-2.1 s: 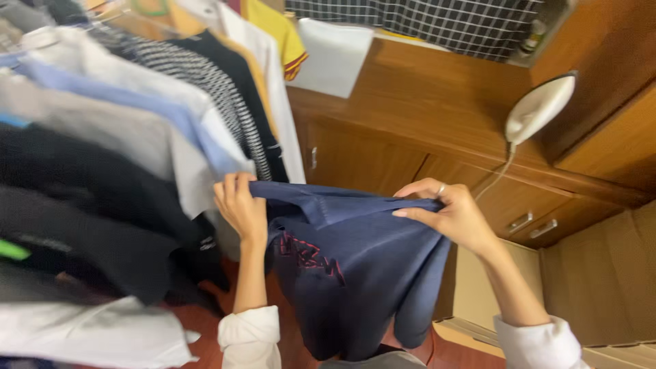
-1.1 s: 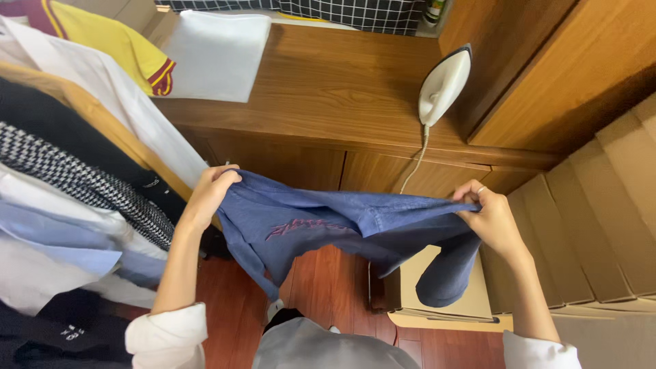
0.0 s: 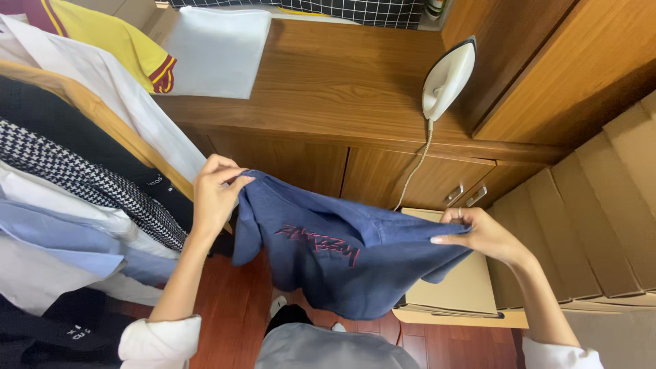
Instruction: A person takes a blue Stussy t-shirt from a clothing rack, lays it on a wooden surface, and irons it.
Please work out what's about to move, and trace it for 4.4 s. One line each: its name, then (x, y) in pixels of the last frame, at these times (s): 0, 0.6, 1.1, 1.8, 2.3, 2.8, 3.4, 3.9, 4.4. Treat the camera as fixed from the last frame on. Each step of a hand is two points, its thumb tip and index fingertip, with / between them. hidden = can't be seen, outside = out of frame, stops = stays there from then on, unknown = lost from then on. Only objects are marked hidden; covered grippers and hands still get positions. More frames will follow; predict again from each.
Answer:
blue Stussy t-shirt: (338, 251) (329, 232) (338, 237) (349, 241) (342, 223) (319, 199) (317, 117) (316, 55) (313, 41)
left hand: (251, 175)/(250, 170) (253, 168)/(256, 175) (245, 206)/(243, 193) (235, 198)/(232, 204) (219, 173)/(224, 173) (203, 152)/(206, 149) (235, 75)/(237, 73) (245, 19)/(247, 21) outside
right hand: (432, 242)/(439, 234) (430, 209)/(429, 198) (459, 180)/(454, 195) (488, 209)/(478, 196) (471, 194)/(465, 193) (444, 170)/(435, 165) (423, 88)/(421, 79) (399, 34)/(399, 27) (392, 16)/(393, 13)

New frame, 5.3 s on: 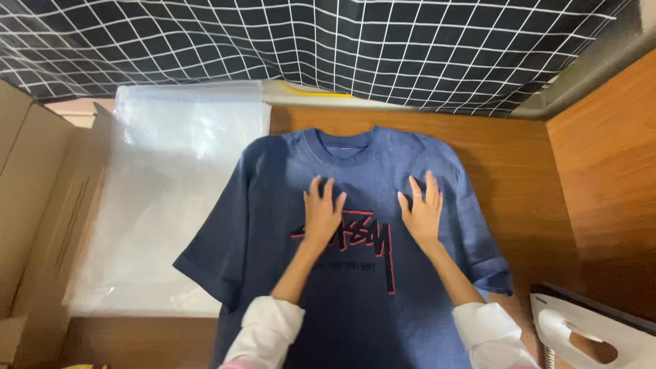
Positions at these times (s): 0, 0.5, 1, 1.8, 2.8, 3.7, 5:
left hand: (343, 196)/(332, 180) (351, 198)/(340, 178) (351, 189)/(340, 170) (348, 184)/(339, 167) (349, 184)/(339, 167) (348, 183)/(339, 166) (236, 214)/(215, 203)
right hand: (400, 195)/(412, 179) (404, 194)/(414, 177) (404, 185)/(414, 167) (441, 198)/(471, 190) (513, 194)/(532, 186) (551, 196)/(574, 199) (396, 231)/(404, 219)

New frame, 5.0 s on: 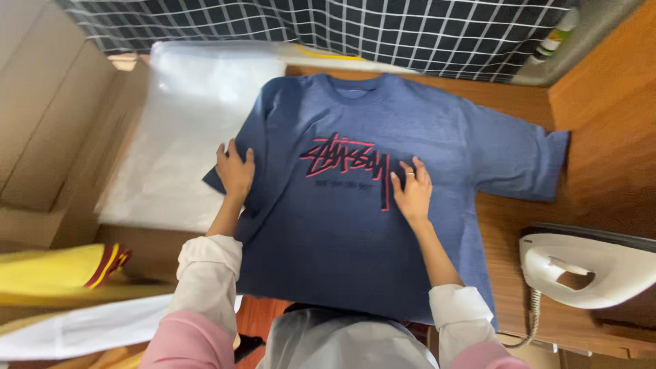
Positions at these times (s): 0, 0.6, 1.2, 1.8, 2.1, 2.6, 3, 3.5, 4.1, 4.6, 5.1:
left hand: (249, 150)/(232, 140) (210, 185)/(199, 178) (190, 197)/(180, 212) (127, 215)/(138, 221) (155, 209)/(134, 220) (201, 201)/(190, 211) (161, 217)/(158, 222) (225, 179)/(202, 178) (202, 140)/(187, 137) (172, 134)/(148, 134) (154, 117)/(142, 118)

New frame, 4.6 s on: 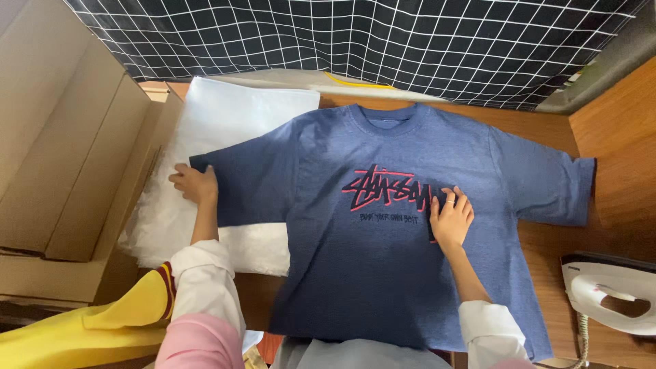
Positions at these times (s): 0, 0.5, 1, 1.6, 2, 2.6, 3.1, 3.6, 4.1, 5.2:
left hand: (209, 168)/(185, 169) (195, 153)/(183, 155) (338, 179)/(328, 162) (356, 156)/(345, 140) (367, 150)/(357, 134) (366, 145)/(358, 128) (319, 132)/(310, 118) (317, 130)/(308, 116) (313, 135)/(305, 120) (302, 147)/(293, 132)
right hand: (435, 200)/(444, 194) (435, 200)/(445, 195) (435, 190)/(448, 178) (444, 163)/(451, 149) (450, 155)/(466, 139) (448, 152)/(465, 137) (421, 133)/(431, 118) (457, 138)/(474, 127) (456, 143)/(470, 130) (388, 160)/(391, 142)

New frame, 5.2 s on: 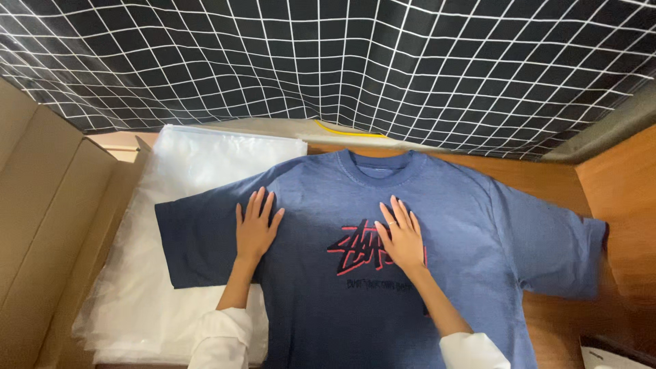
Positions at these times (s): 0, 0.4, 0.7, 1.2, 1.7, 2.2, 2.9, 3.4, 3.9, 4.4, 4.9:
blue Stussy t-shirt: (381, 269) (381, 269) (381, 269) (381, 269) (381, 269) (381, 269) (381, 269) (381, 269) (379, 275) (381, 286) (381, 286)
left hand: (281, 212)/(272, 194) (220, 216)/(207, 202) (216, 228)/(205, 214) (316, 237)/(306, 216) (326, 250)/(317, 230) (353, 273)/(347, 250) (381, 296)/(376, 273) (367, 314)/(356, 290) (279, 310)/(264, 312) (261, 320)/(248, 317) (257, 287)/(263, 286)
right hand: (377, 225)/(381, 205) (379, 222)/(383, 202) (379, 222)/(383, 202) (357, 262)/(357, 240) (465, 263)/(479, 245) (404, 283)/(409, 261) (421, 306)/(428, 283) (432, 316)/(439, 293) (424, 320)/(430, 298) (429, 352)/(441, 328) (432, 359)/(442, 334)

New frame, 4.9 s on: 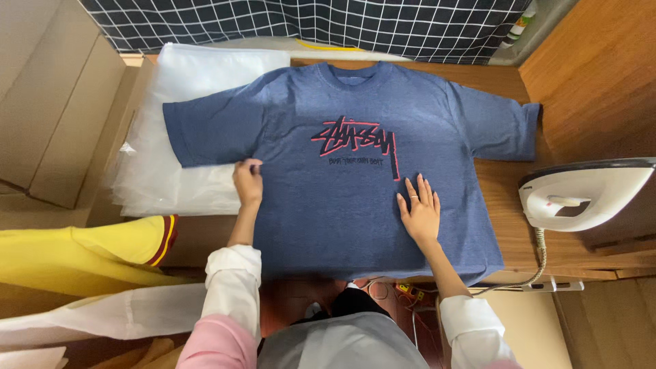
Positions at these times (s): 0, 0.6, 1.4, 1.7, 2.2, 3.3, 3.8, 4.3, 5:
white electric iron: (581, 197) (581, 197) (581, 197) (581, 197) (581, 197) (576, 192) (556, 230) (414, 246) (399, 241)
left hand: (255, 165)/(260, 164) (296, 167)/(284, 153) (334, 198)/(327, 182) (333, 199)/(326, 182) (289, 227)/(273, 213) (349, 223)/(335, 210) (350, 223)/(336, 210) stops
right hand: (399, 197)/(406, 181) (398, 197)/(406, 181) (415, 206)/(422, 190) (448, 211)/(459, 196) (451, 214)/(462, 199) (553, 220)/(571, 216) (563, 215)/(560, 232) (408, 230)/(409, 230) (388, 223)/(390, 225)

